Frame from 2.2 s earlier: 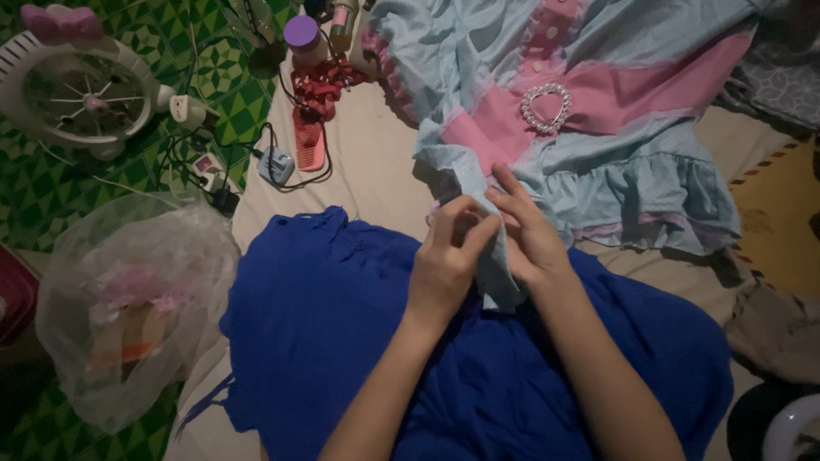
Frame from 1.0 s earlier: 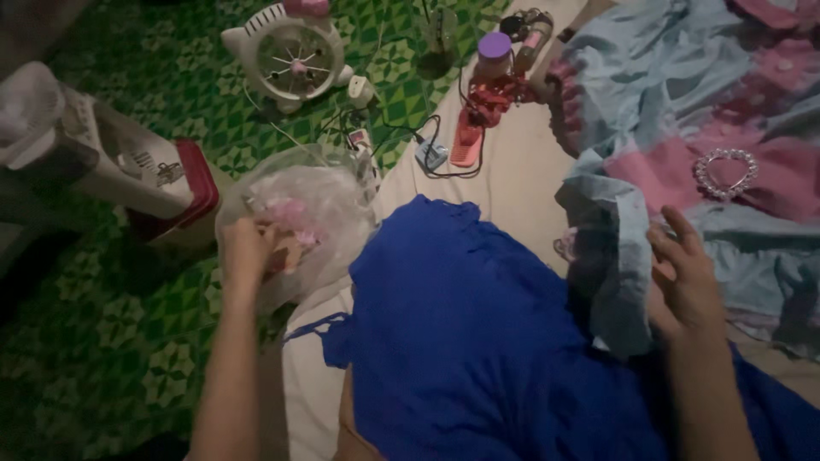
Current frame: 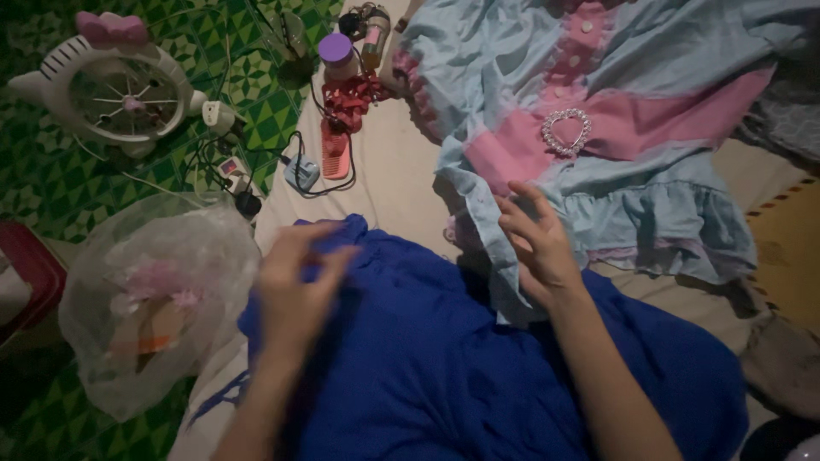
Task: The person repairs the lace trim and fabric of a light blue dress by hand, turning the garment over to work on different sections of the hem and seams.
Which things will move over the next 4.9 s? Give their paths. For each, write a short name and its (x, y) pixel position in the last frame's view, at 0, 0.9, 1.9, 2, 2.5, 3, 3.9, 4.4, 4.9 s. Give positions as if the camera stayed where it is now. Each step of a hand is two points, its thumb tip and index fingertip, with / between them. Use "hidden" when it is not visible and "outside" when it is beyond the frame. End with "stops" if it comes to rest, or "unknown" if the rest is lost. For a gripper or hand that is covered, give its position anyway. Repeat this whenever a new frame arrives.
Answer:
light blue dress with pink trim: (566, 132) (560, 130) (552, 129) (550, 130) (549, 129) (540, 127) (534, 125) (548, 126) (550, 133)
left hand: (347, 256)/(329, 235) (450, 225)/(447, 213) (447, 244)/(453, 204) (438, 240)/(440, 199) (440, 238)/(438, 208) (438, 242)/(424, 204) (464, 240)/(457, 235) (456, 235)/(452, 193) (466, 192)/(470, 182)
right hand: (504, 221)/(510, 184) (485, 233)/(481, 225) (473, 242)/(471, 237) (471, 246)/(465, 232) (477, 241)/(469, 250) (471, 206)/(455, 211) (364, 248)/(368, 214) (484, 248)/(501, 220) (519, 247)/(523, 232)

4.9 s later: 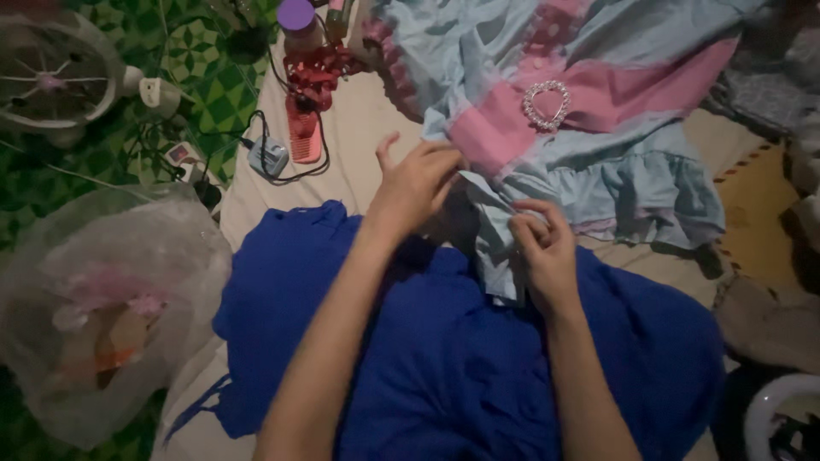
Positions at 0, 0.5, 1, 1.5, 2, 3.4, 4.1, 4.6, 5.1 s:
left hand: (461, 170)/(465, 159) (462, 194)/(454, 196) (491, 231)/(499, 217) (468, 203)/(475, 204) (434, 202)/(450, 186) (473, 203)/(481, 197) (117, 295)/(101, 286) (147, 305)/(114, 276) (373, 246)/(358, 205)
right hand: (513, 225)/(516, 209) (509, 234)/(518, 209) (511, 232)/(519, 208) (506, 232)/(518, 209) (520, 228)/(538, 208) (514, 230)/(530, 218) (527, 214)/(539, 193) (514, 216)/(526, 199) (494, 237)/(493, 223)

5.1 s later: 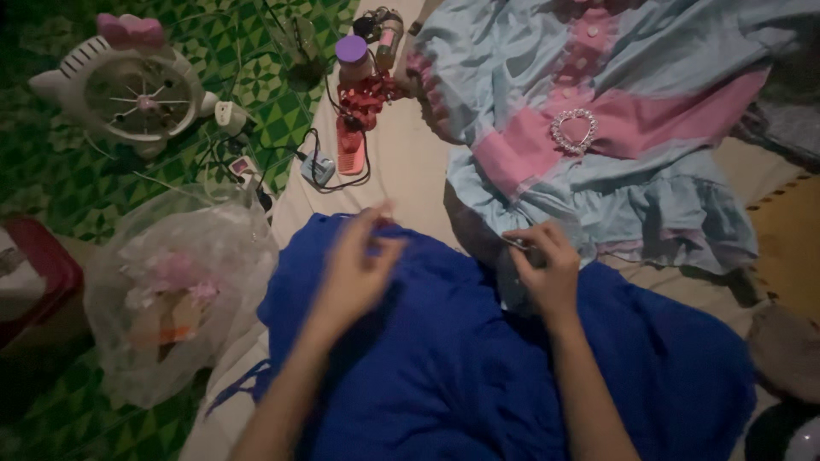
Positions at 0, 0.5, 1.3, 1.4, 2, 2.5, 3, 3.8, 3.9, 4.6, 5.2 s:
light blue dress with pink trim: (573, 131) (582, 126) (573, 121) (574, 121) (590, 131) (590, 132) (570, 130) (561, 125) (560, 125) (560, 123) (548, 119)
left hand: (397, 248)/(387, 209) (462, 176)/(466, 166) (481, 239)/(478, 207) (484, 237)/(482, 206) (485, 249)/(487, 211) (490, 255)/(493, 212) (484, 258)/(481, 202) (480, 257)/(479, 193) (480, 257)/(479, 194) (466, 245)/(478, 225) (467, 236)/(473, 211)
right hand: (513, 249)/(512, 235) (505, 261)/(498, 246) (494, 237)/(497, 228) (490, 236)/(495, 226) (491, 235)/(505, 230) (509, 256)/(531, 228) (511, 244)/(509, 247) (510, 208)/(513, 200) (510, 201)/(511, 197) (517, 169)/(509, 155) (255, 253)/(251, 242)

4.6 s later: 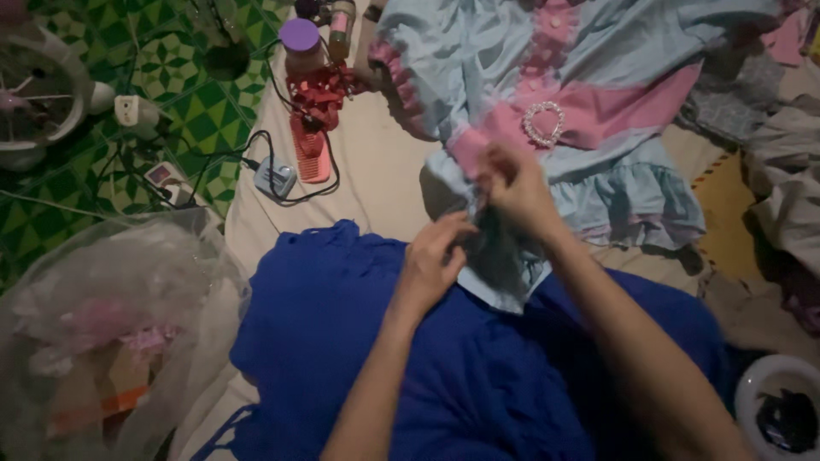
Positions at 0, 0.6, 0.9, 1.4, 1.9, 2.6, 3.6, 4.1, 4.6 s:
left hand: (459, 253)/(471, 233) (457, 243)/(462, 217) (473, 243)/(480, 217) (456, 230)/(457, 222) (454, 229)/(436, 200) (465, 193)/(467, 180) (493, 218)/(491, 211) (460, 215)/(461, 207) (425, 187)/(426, 181)
right hand: (497, 171)/(489, 156) (229, 294)/(221, 282) (145, 342)/(144, 339) (273, 328)/(237, 298) (462, 220)/(467, 211) (512, 217)/(508, 218) (499, 228)/(491, 228) (505, 220)/(501, 223) (528, 210)/(523, 209)

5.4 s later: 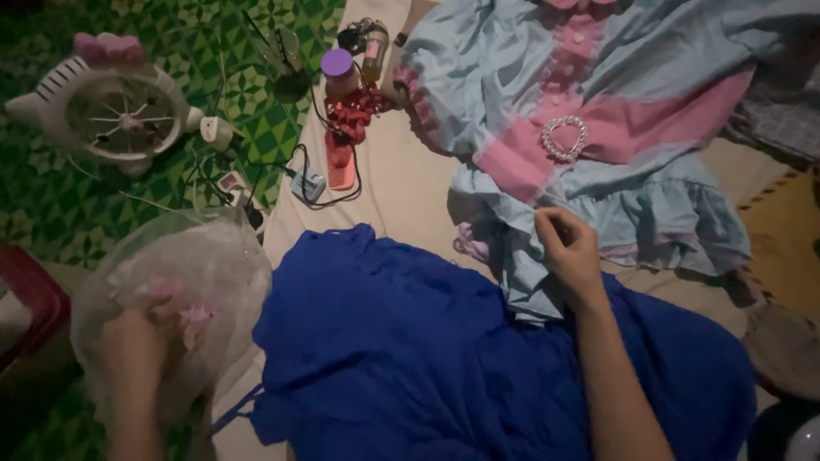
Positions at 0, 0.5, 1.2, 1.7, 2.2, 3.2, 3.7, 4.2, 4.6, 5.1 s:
light blue dress with pink trim: (564, 138) (563, 143) (568, 140) (578, 140) (582, 138) (573, 135) (564, 132) (572, 134) stops
left hand: (181, 312)/(167, 295) (165, 299)/(158, 295) (420, 187)/(415, 186) (179, 265)/(176, 263) (284, 266)/(271, 241) (460, 209)/(466, 199) (476, 232)/(466, 193) (485, 238)/(476, 192) (483, 239)/(490, 199) (490, 236)/(492, 203)
right hand: (537, 220)/(531, 222) (557, 213)/(553, 213) (543, 215)/(539, 214) (536, 213)/(531, 212) (519, 235)/(523, 220) (486, 258)/(485, 252) (481, 263)/(480, 245) (490, 236)/(494, 230) (507, 237)/(513, 234) (507, 233)/(514, 231)

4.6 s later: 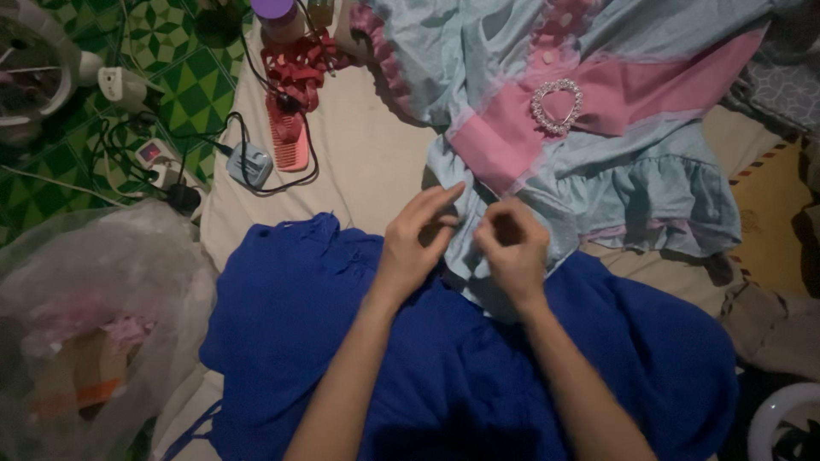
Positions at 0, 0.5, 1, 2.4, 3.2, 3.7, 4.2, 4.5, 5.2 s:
light blue dress with pink trim: (556, 106) (557, 107) (557, 104) (556, 106) (588, 107) (578, 107) (574, 113) (572, 106) (568, 104)
left hand: (453, 230)/(460, 185) (461, 227)/(463, 189) (457, 231)/(474, 197) (453, 218)/(443, 168) (462, 193)/(462, 183) (444, 196)/(424, 153) (435, 189)/(436, 166) (448, 208)/(449, 173) (421, 189)/(385, 156)
right hand: (479, 224)/(486, 221) (480, 220)/(487, 217) (475, 232)/(472, 226) (480, 215)/(478, 213) (236, 303)/(228, 287) (345, 244)/(362, 237) (574, 196)/(601, 181) (765, 179)/(773, 177) (695, 248)/(692, 266)

